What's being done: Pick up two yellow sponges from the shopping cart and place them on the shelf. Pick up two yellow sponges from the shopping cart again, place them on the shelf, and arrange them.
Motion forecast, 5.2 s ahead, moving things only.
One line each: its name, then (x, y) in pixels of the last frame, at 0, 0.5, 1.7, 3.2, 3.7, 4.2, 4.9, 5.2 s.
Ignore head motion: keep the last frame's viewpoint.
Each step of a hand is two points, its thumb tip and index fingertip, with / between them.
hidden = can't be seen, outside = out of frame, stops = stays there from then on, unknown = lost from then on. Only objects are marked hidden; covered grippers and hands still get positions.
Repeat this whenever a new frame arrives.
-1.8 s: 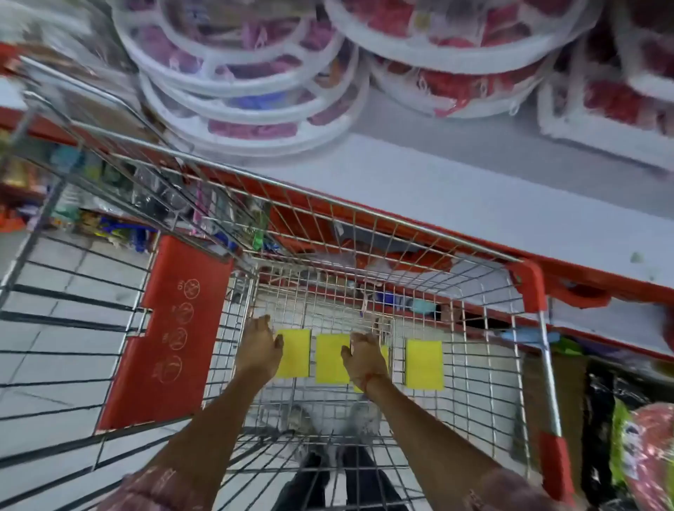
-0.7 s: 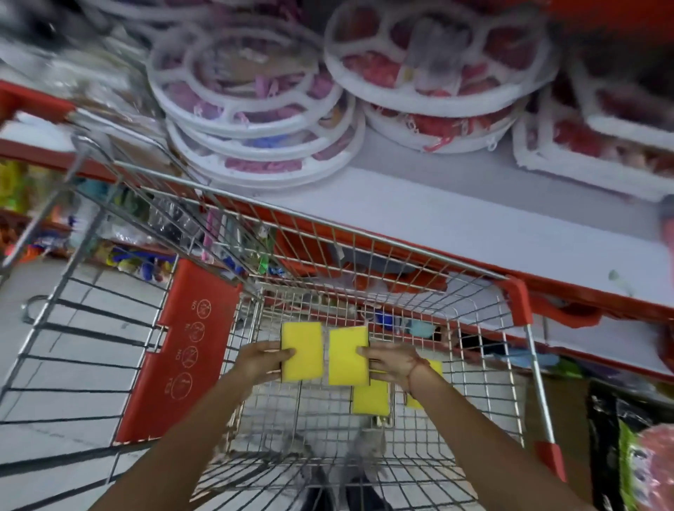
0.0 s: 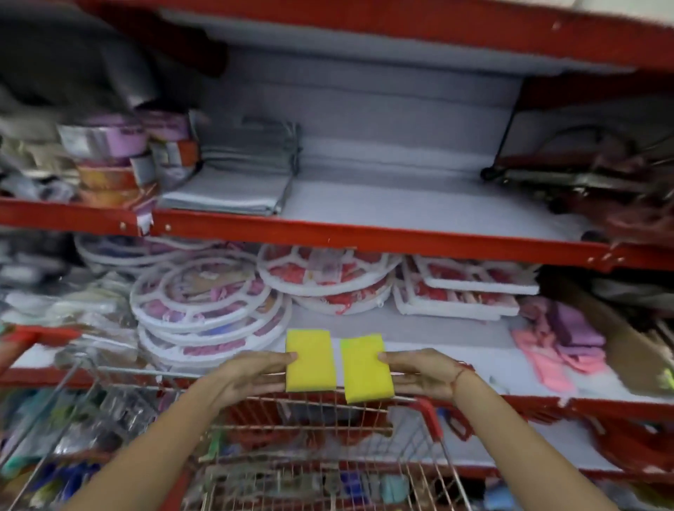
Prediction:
yellow sponge: (311, 360) (364, 243) (355, 214) stops
yellow sponge: (366, 369) (417, 243) (399, 215) stops
yellow sponge: outside outside outside outside outside outside (329, 503) (329, 443)
yellow sponge: outside outside outside outside outside outside (371, 498) (374, 444)
left hand: (296, 359)/(297, 361) (350, 237)/(348, 244) (348, 209)/(341, 211) (327, 446)/(324, 452) outside outside (325, 496)/(315, 496) (322, 440)/(315, 435)
right hand: (380, 361)/(375, 362) (429, 234)/(422, 239) (404, 211)/(410, 215) (383, 441)/(389, 457) outside outside (376, 494)/(382, 487) (380, 438)/(383, 432)

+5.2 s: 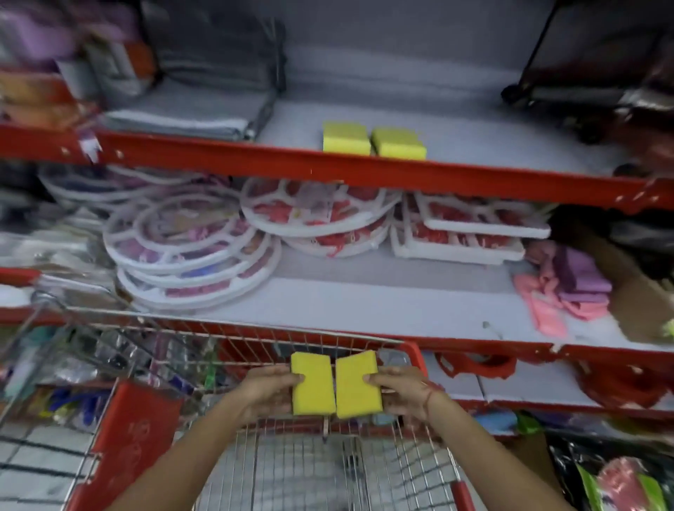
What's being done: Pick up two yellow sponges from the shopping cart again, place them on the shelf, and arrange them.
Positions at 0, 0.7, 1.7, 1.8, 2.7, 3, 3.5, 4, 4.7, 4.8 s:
yellow sponge: (313, 384) (373, 214) (456, 146) (454, 152) (456, 151) (456, 151) (456, 151) (456, 151) (445, 154) (440, 152)
yellow sponge: (358, 385) (439, 221) (506, 149) stops
left hand: (304, 381)/(299, 375) (362, 204)/(354, 208) (452, 125)/(439, 116) (451, 123)/(437, 114) (363, 133)/(354, 120) (369, 139)/(359, 132) (377, 145)/(367, 132) (383, 137)/(369, 122) (403, 144)/(388, 132) (403, 144)/(389, 132)
right hand: (363, 381)/(368, 374) (449, 214)/(444, 219) (508, 140)/(514, 150) (511, 141)/(519, 150) (392, 137)/(391, 124) (391, 142)/(393, 137) (393, 146)/(393, 137) (408, 133)/(406, 119) (439, 149)/(435, 141) (434, 150)/(430, 140)

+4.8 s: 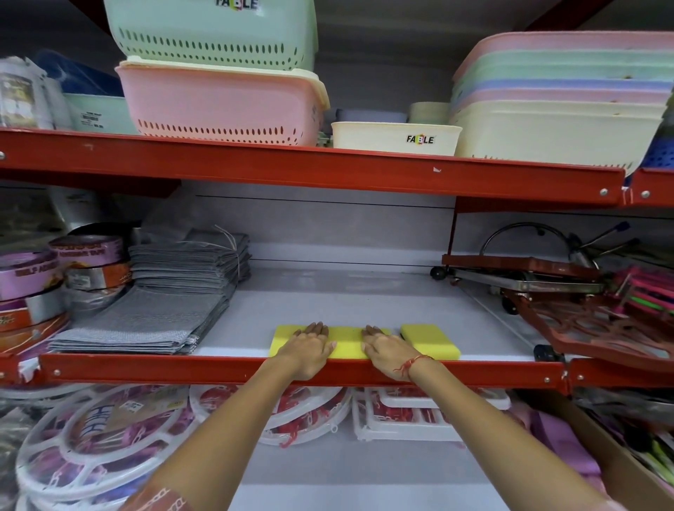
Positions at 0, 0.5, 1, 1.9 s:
left hand: (334, 341)/(325, 324) (333, 341)/(325, 324) (333, 341)/(325, 324) (331, 307)/(321, 284)
right hand: (364, 342)/(363, 328) (403, 324)/(405, 311) (418, 342)/(419, 339) (353, 309)/(362, 293)

